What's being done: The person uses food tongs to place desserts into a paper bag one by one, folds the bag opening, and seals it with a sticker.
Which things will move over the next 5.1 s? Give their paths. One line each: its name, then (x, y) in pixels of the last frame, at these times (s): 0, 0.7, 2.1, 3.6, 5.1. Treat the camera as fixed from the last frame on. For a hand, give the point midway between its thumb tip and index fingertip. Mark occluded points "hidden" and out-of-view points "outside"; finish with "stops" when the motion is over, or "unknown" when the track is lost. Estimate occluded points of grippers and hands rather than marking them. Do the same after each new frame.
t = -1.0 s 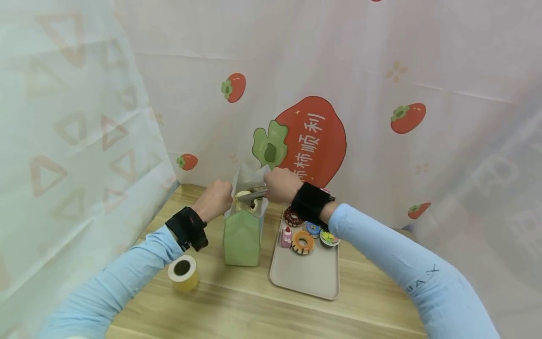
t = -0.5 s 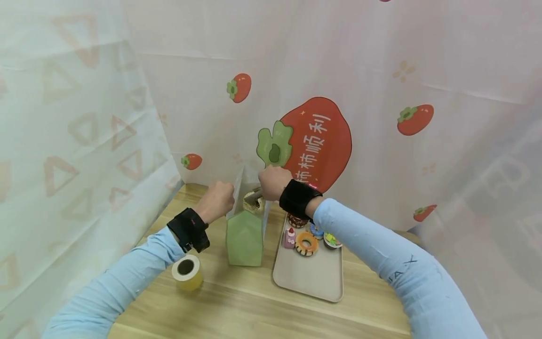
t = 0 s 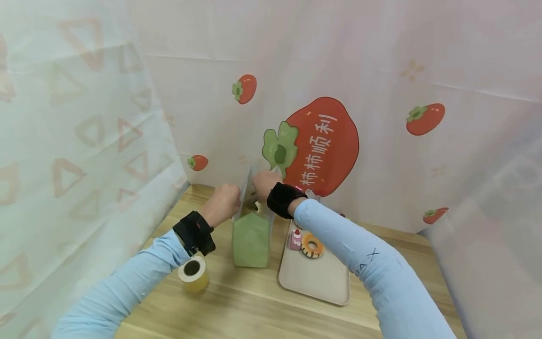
metal food tongs: (252, 199) (272, 188) (346, 261) (338, 269) (316, 196)
orange striped donut: (313, 247) (313, 247) (313, 247) (310, 245) (271, 182)
right hand: (256, 191) (276, 192) (361, 284) (338, 288) (328, 221)

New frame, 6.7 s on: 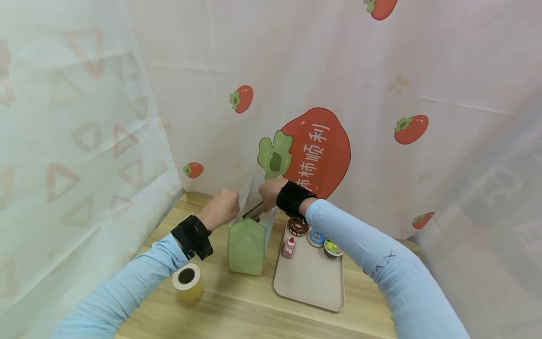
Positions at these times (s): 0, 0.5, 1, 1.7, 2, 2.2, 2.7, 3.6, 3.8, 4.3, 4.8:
metal food tongs: (256, 210) (258, 207) (274, 194) (322, 249) (317, 257) (315, 256) (315, 259) (336, 221) (327, 210) (290, 200) (273, 203)
pink cake slice: (289, 248) (289, 248) (289, 248) (289, 248) (289, 248) (289, 248) (289, 248) (303, 198) (292, 187) (260, 193) (254, 207)
right hand: (266, 205) (266, 204) (289, 202) (334, 268) (326, 271) (323, 271) (323, 275) (347, 243) (337, 231) (300, 207) (283, 204)

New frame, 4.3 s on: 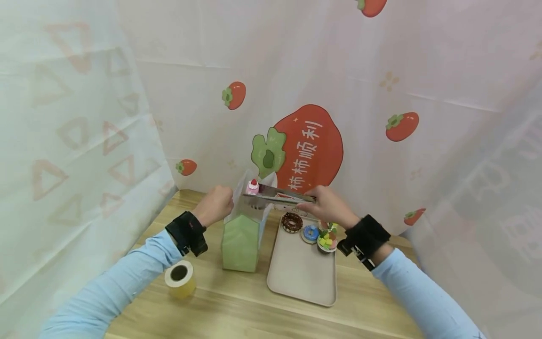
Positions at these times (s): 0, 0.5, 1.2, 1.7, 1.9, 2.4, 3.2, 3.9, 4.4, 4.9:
metal food tongs: (282, 197) (265, 200) (252, 206) (254, 210) (253, 202) (281, 189) (347, 241) (353, 260) (347, 259) (348, 261)
pink cake slice: (252, 190) (246, 204) (246, 209) stops
right hand: (292, 204) (275, 202) (254, 197) (253, 198) (259, 194) (288, 197) (358, 259) (367, 278) (358, 275) (358, 279)

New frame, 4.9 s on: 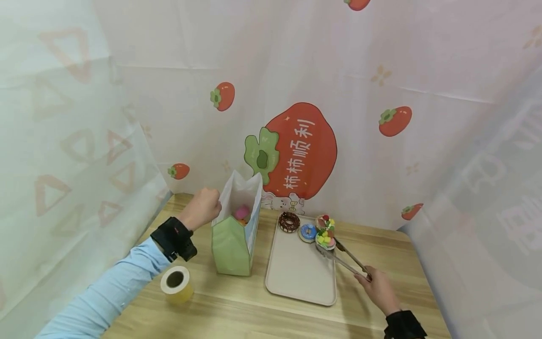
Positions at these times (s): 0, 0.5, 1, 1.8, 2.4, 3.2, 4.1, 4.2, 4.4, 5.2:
metal food tongs: (346, 259) (354, 257) (348, 243) (289, 201) (264, 215) (244, 220) (276, 204) (283, 204) (305, 216) (351, 243)
cupcake with yellow and green fruit: (325, 242) (329, 235) (318, 218) (252, 188) (234, 224) hidden hidden hidden hidden hidden
right hand: (355, 277) (364, 277) (359, 262) (302, 215) (272, 220) (247, 223) (290, 210) (299, 215) (321, 234) (365, 258)

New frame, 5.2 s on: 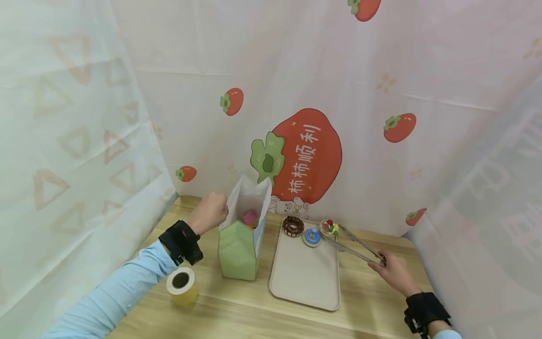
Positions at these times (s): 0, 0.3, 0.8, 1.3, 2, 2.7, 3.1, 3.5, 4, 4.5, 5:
metal food tongs: (356, 247) (356, 243) (350, 238) (354, 242) (363, 233) (312, 198) (288, 197) (271, 199) (260, 206) (252, 206) (263, 201)
cream tart with red berries: (329, 229) (329, 229) (329, 229) (333, 229) (332, 213) (274, 184) (254, 194) (249, 204) (250, 209) (243, 209) (245, 218)
right hand: (370, 262) (369, 255) (361, 251) (367, 258) (376, 252) (328, 216) (301, 203) (282, 203) (268, 196) (258, 199) (273, 202)

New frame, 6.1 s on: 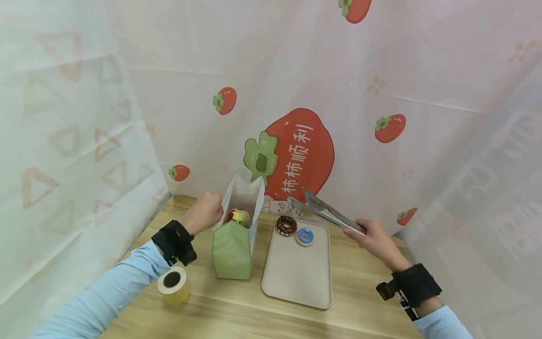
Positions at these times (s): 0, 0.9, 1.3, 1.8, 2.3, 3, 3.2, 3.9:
metal food tongs: (330, 214) (324, 237) (322, 241) (330, 242) (334, 237) (299, 198) (286, 189) (283, 185)
blue frosted donut: (305, 236) (305, 236) (305, 236) (305, 234) (305, 230) (258, 196) (245, 191) (241, 188)
right hand: (343, 233) (334, 254) (330, 258) (337, 258) (345, 254) (316, 220) (303, 210) (301, 203)

